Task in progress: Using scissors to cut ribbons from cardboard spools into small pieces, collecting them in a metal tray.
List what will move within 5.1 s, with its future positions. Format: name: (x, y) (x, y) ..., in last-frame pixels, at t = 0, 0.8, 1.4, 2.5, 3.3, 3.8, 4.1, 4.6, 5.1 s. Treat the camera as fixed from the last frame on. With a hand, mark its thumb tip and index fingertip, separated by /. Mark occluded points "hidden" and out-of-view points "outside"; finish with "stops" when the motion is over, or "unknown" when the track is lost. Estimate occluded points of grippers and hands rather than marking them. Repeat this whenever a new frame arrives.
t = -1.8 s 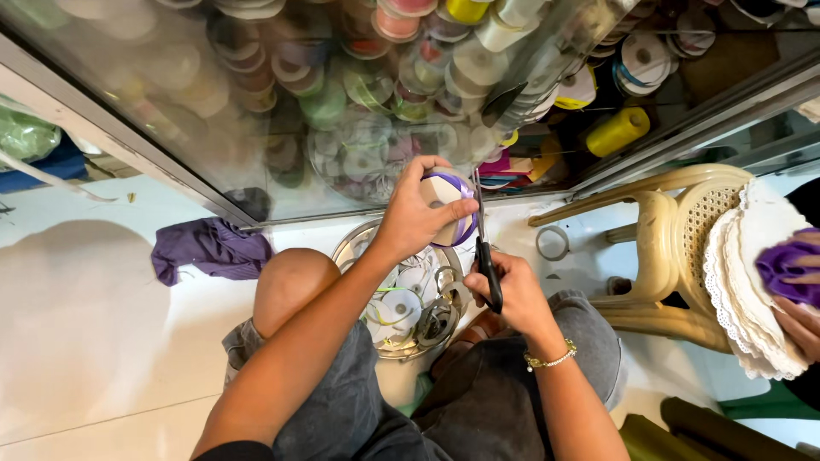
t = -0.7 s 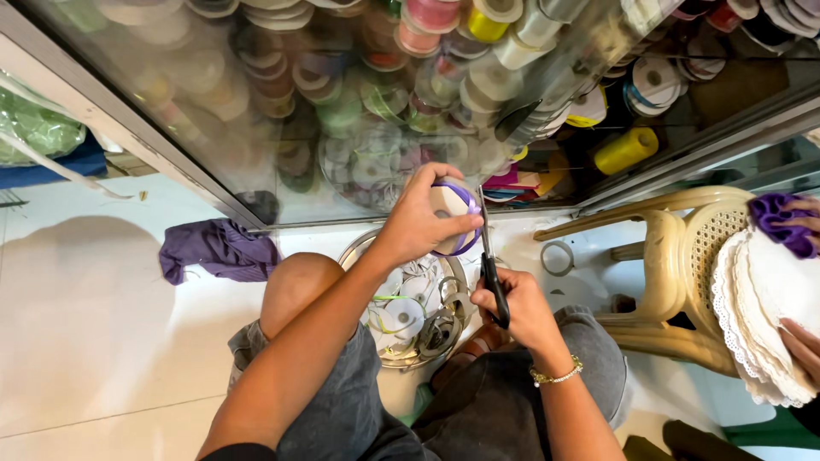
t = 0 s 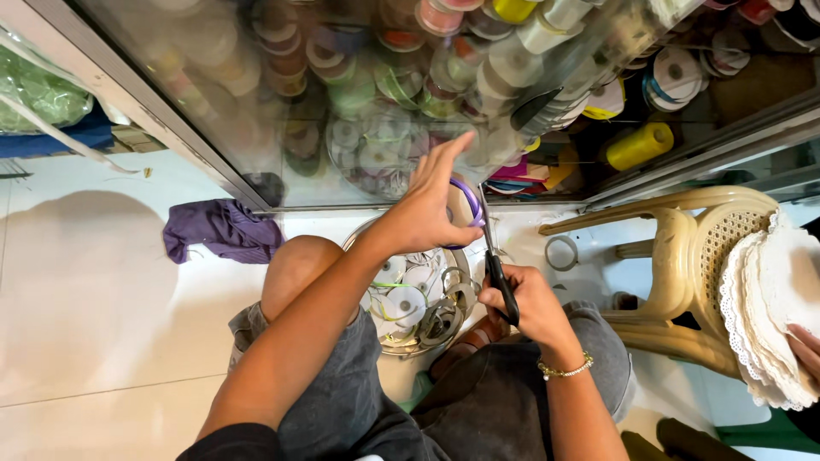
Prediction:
black-handled scissors: (493, 256) (502, 249) (510, 252) (514, 249) (515, 253) (518, 252) (517, 252) (508, 254) (508, 254)
purple ribbon spool: (457, 213) (470, 203) (485, 194) (484, 193) (480, 202) (488, 206) (483, 202) (473, 214) (469, 207)
left hand: (479, 236)/(472, 134) (486, 189)/(446, 136) (490, 182)/(473, 156) (495, 191)/(476, 150) (493, 208)/(486, 157) (503, 211)/(491, 164) (499, 207)/(488, 156) (486, 225)/(489, 170) (482, 224)/(487, 156)
right hand: (472, 295)/(485, 300) (475, 279)/(484, 289) (485, 272)/(482, 275) (488, 276)/(488, 281) (486, 282)/(490, 288) (489, 276)/(482, 273) (487, 281)/(492, 283) (479, 287)/(483, 285) (483, 294)/(492, 294)

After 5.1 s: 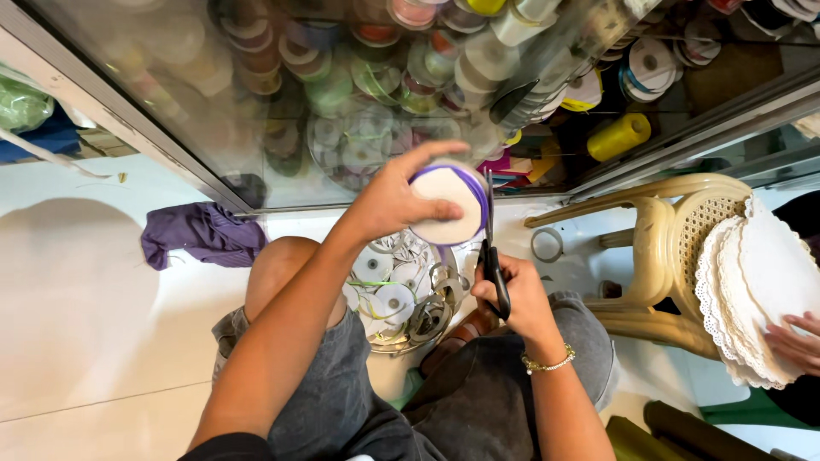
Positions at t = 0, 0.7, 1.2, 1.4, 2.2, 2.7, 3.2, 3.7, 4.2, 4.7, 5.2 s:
black-handled scissors: (489, 250) (491, 247) (495, 247) (498, 245) (498, 241) (499, 246) (493, 246) (498, 245) (495, 245) (499, 242) (513, 238)
purple ribbon spool: (448, 204) (452, 194) (461, 209) (456, 200) (457, 208) (465, 211) (452, 197) (462, 208) (457, 206) (461, 207) (482, 201)
left hand: (461, 221)/(465, 152) (463, 194)/(455, 145) (475, 205)/(472, 164) (471, 198)/(463, 156) (476, 208)/(469, 166) (477, 207)/(466, 169) (467, 196)/(452, 152) (480, 204)/(466, 174) (473, 202)/(460, 170) (477, 201)/(464, 181) (489, 189)/(471, 184)
right hand: (466, 290)/(476, 291) (466, 284)/(474, 286) (471, 276)/(469, 274) (468, 281)/(473, 285) (471, 276)/(471, 275) (470, 276)/(463, 269) (463, 283)/(474, 286) (472, 274)/(463, 268) (464, 279)/(472, 283) (466, 273)/(470, 276) (483, 268)/(478, 259)

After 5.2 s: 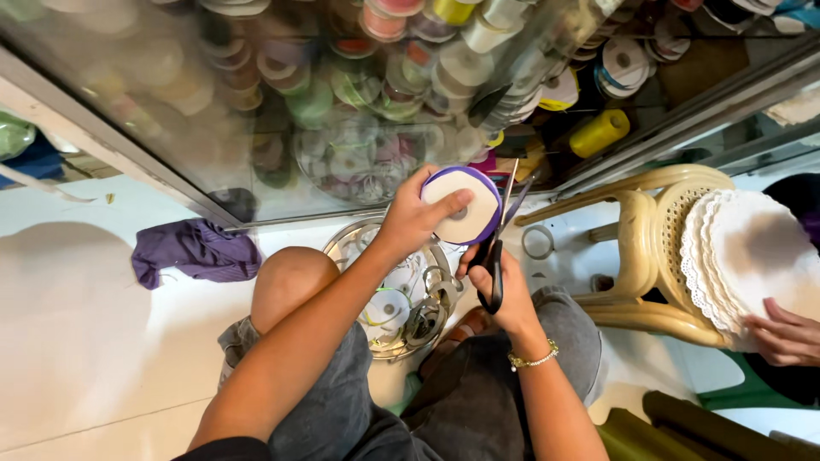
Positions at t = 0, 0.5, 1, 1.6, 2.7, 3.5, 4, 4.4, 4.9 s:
black-handled scissors: (497, 238) (553, 224) (593, 119) (632, 203) (557, 221) (515, 225) (545, 175) (560, 174) (558, 178)
purple ribbon spool: (461, 205) (492, 222) (589, 77) hidden (564, 72) stops
green ribbon spool: hidden hidden hidden hidden hidden (443, 263) (492, 231) (499, 220) (470, 199)
left hand: (470, 192)/(453, 188) (489, 218)/(473, 205) (438, 316)/(467, 332) (434, 174)/(469, 161) (381, 264)/(370, 257) (436, 238)/(433, 245) (427, 238)/(429, 234) (439, 262)/(447, 237) (462, 196)/(463, 173)
right hand: (469, 270)/(464, 261) (502, 231)/(507, 235) (604, 92)/(597, 103) (595, 208)/(602, 212) (539, 247)/(554, 243) (505, 260)/(510, 247) (516, 219)/(522, 204) (528, 207)/(528, 197) (503, 205)/(518, 197)

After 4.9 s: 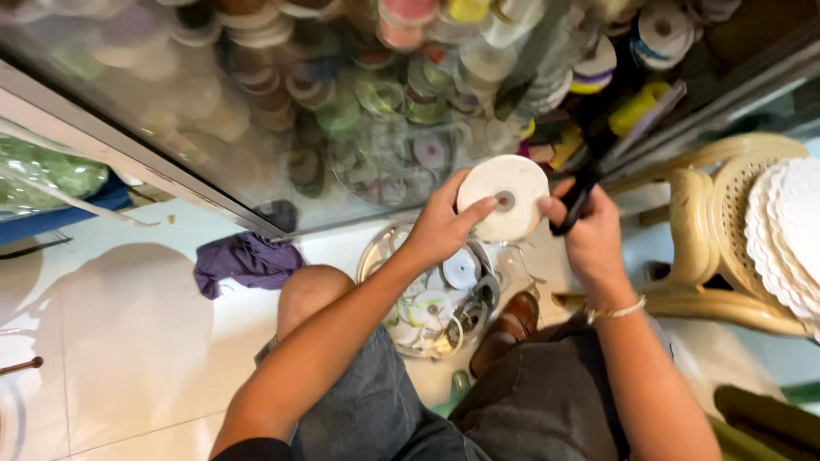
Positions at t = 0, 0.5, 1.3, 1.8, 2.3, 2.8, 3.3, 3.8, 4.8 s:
black-handled scissors: (596, 169) (533, 200) (532, 211) (515, 213) (508, 214) (523, 211) (518, 210) (517, 211) (505, 225)
green ribbon spool: (504, 200) (467, 158) (474, 176) (458, 179) (452, 172) (461, 176) (461, 170) (461, 164) (454, 194)
left hand: (494, 199)/(493, 175) (450, 163)/(444, 131) (460, 174)/(451, 153) (443, 156)/(432, 154) (453, 161)/(437, 150) (464, 153)/(445, 154) (467, 143)/(449, 147) (463, 133)/(445, 141) (468, 175)/(445, 169)
right hand: (539, 202)/(554, 192) (505, 224)/(539, 208) (542, 218)/(558, 210) (535, 221)/(540, 210) (503, 237)/(522, 227) (504, 247)/(519, 219) (504, 243)/(517, 231) (500, 243)/(512, 242) (491, 260)/(504, 249)

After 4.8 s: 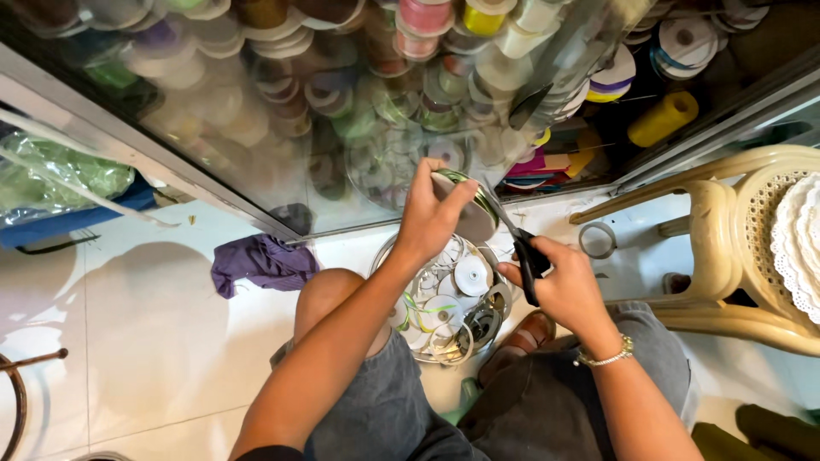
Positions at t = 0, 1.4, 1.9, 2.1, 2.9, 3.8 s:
left hand: (479, 185)/(456, 178) (466, 175)/(445, 168) (462, 166)/(454, 160) (473, 175)/(459, 171) (478, 196)/(469, 179) (489, 223)/(484, 180)
right hand: (501, 270)/(515, 259) (499, 267)/(515, 269) (501, 273)/(519, 277) (500, 267)/(516, 271) (497, 273)/(515, 276) (500, 275)/(521, 278)

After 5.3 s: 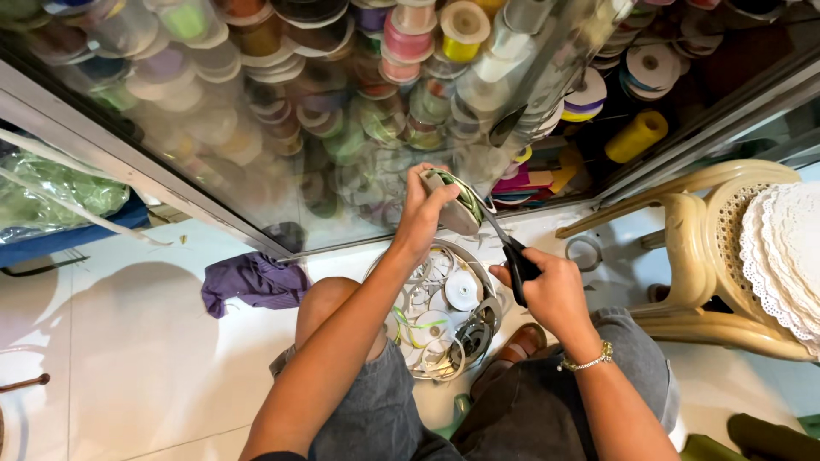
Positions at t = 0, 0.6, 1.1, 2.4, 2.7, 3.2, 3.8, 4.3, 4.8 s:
black-handled scissors: (506, 243) (506, 246) (514, 246) (517, 227) (513, 238) (529, 249) (561, 294) (564, 301) (575, 293)
green ribbon spool: (452, 201) (453, 200) (465, 205) (468, 189) (462, 195) (473, 191) (513, 230) (525, 237) (529, 250)
left hand: (459, 187)/(438, 169) (465, 187)/(443, 164) (479, 195)/(453, 158) (476, 199)/(457, 137) (475, 203)/(457, 141) (488, 216)/(475, 125) (528, 266)/(523, 160) (529, 274)/(539, 159) (538, 280)/(556, 170)
right hand: (494, 271)/(513, 272) (493, 273)/(512, 275) (498, 274)/(523, 277) (501, 260)/(519, 257) (498, 268)/(512, 260) (508, 284)/(541, 282) (536, 328)/(566, 323) (537, 338)/(571, 330) (543, 328)/(585, 331)

